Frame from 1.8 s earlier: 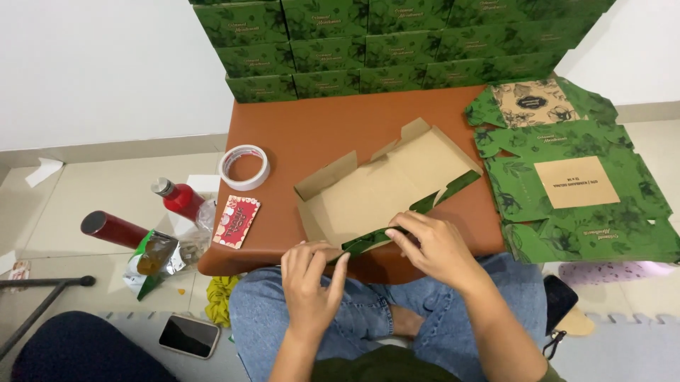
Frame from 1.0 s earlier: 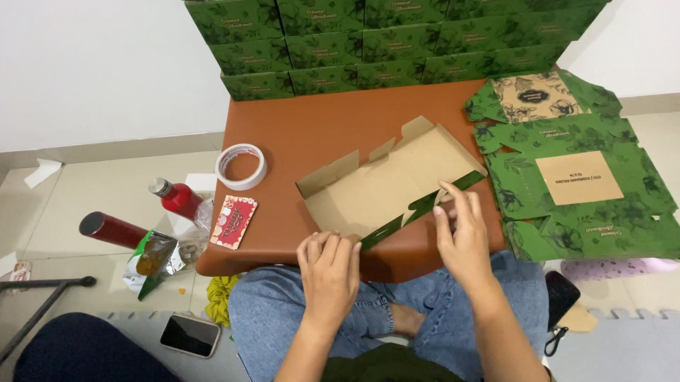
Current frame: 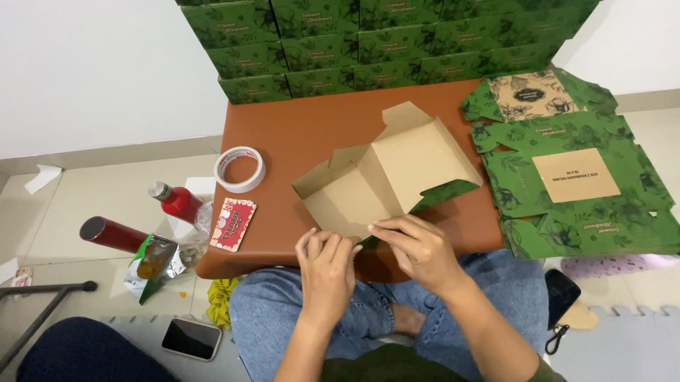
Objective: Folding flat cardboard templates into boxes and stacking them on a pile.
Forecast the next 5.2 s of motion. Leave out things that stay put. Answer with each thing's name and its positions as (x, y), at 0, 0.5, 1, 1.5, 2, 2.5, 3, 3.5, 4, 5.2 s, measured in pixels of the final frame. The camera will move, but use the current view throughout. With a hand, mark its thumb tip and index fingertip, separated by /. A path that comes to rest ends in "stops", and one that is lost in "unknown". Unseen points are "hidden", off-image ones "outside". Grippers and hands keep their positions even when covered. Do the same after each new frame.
green floral cardboard box: (385, 178) (380, 178) (377, 179) (372, 180) (370, 181) (392, 175) (390, 176) (390, 176) (390, 175) (387, 171)
left hand: (354, 247)/(353, 243) (315, 235)/(311, 207) (355, 230)/(367, 202) (322, 215)/(327, 212) (354, 222)/(360, 217) (360, 221)/(371, 201) (248, 239)/(232, 232) (225, 237)/(221, 233) (231, 239)/(226, 234) (243, 230)/(232, 236)
right hand: (390, 239)/(373, 230) (413, 219)/(397, 218) (407, 254)/(404, 249) (409, 251)/(404, 242) (408, 251)/(401, 242) (378, 274)/(382, 230) (416, 247)/(404, 230) (417, 248)/(406, 232) (415, 246)/(406, 230) (391, 255)/(384, 237)

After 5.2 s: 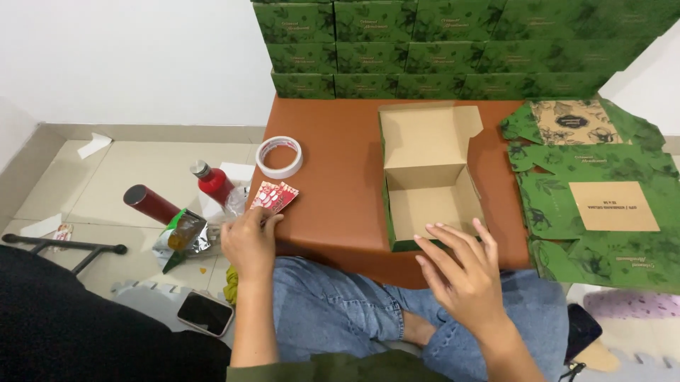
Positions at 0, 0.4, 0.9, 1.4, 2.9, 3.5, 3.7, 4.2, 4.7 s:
green floral cardboard box: (429, 176) (429, 176) (429, 176) (429, 176) (444, 210) (439, 207) stops
red patterned card: (271, 199) (276, 198) (438, 195) hidden (426, 204) hidden hidden hidden hidden
left hand: (277, 215)/(267, 219) (271, 213)/(273, 206) (426, 199)/(426, 204) (402, 200)/(404, 208) (384, 197)/(384, 162) (389, 223)/(381, 178) (379, 213)/(372, 171) (389, 229)/(383, 183) (399, 239)/(402, 219)
right hand: (422, 257)/(419, 239) (420, 259)/(415, 239) (455, 198)/(451, 205) (439, 207)/(441, 204) (500, 196)/(498, 157) (485, 226)/(479, 185) (492, 221)/(480, 181) (489, 229)/(481, 189) (485, 237)/(488, 210)

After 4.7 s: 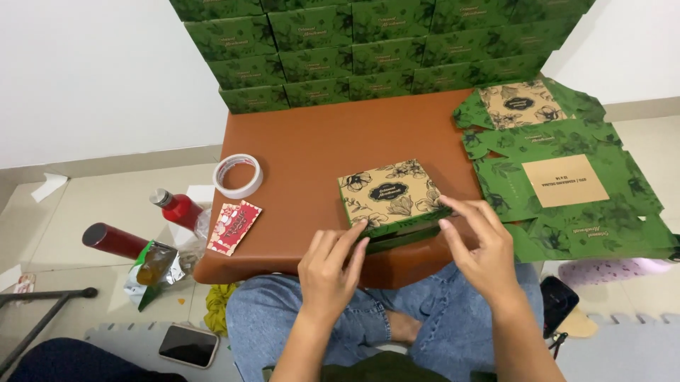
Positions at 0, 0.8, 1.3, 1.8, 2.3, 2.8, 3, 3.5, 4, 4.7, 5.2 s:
green floral cardboard box: (391, 202) (389, 199) (391, 207) (452, 163) outside outside outside outside outside outside outside
left hand: (362, 240)/(361, 221) (361, 246)/(362, 226) (358, 259)/(364, 241) (393, 239)/(392, 209) (404, 218)/(393, 191) (404, 220)/(393, 196) (405, 221)/(395, 197) (406, 225)/(396, 199) (405, 221)/(394, 194) (388, 206)/(385, 201) (388, 207)/(384, 197)
right hand: (444, 226)/(442, 200) (439, 231)/(437, 214) (400, 257)/(407, 232) (457, 209)/(479, 177) outside outside outside outside outside (396, 217)/(394, 191) (400, 215)/(390, 191)

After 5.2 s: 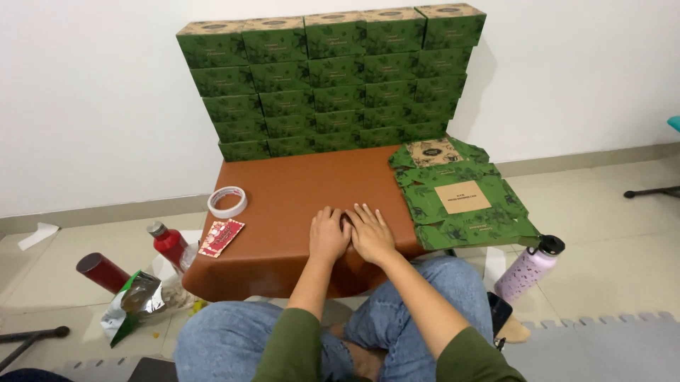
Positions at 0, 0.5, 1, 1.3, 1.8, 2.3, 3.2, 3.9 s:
flat green cardboard box template: (458, 192) (458, 192) (458, 192) (458, 192) (453, 187) (458, 198) (473, 143) (391, 217)
left hand: (345, 222)/(341, 216) (346, 224)/(344, 210) (351, 226)/(347, 204) (358, 221)/(355, 196) (425, 259)/(426, 225) (426, 238)/(422, 204) (409, 258)/(422, 228) (368, 305)/(371, 274)
right hand: (355, 229)/(347, 212) (353, 230)/(348, 213) (354, 224)/(355, 204) (366, 224)/(366, 211) (451, 239)/(451, 226) (456, 242)/(457, 241) (513, 149)/(503, 131) (454, 193)/(458, 194)

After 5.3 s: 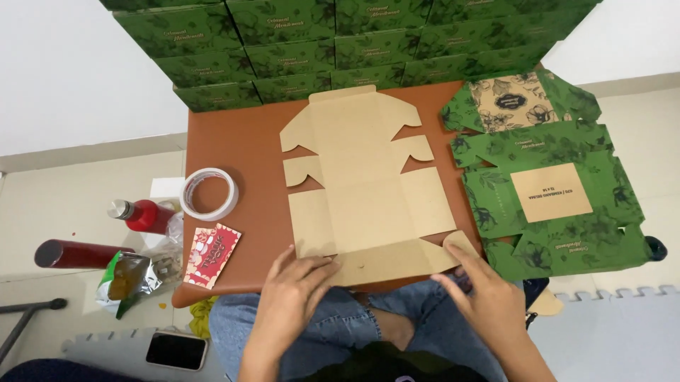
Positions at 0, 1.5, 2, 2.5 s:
flat green cardboard box template: (369, 191) (359, 177) stops
left hand: (332, 284)/(334, 264) (305, 229)/(291, 207) (305, 229)/(308, 224) (300, 230)/(307, 223)
right hand: (436, 279)/(453, 244) (394, 259)/(408, 222) (315, 261)/(318, 222) (407, 248)/(422, 214)

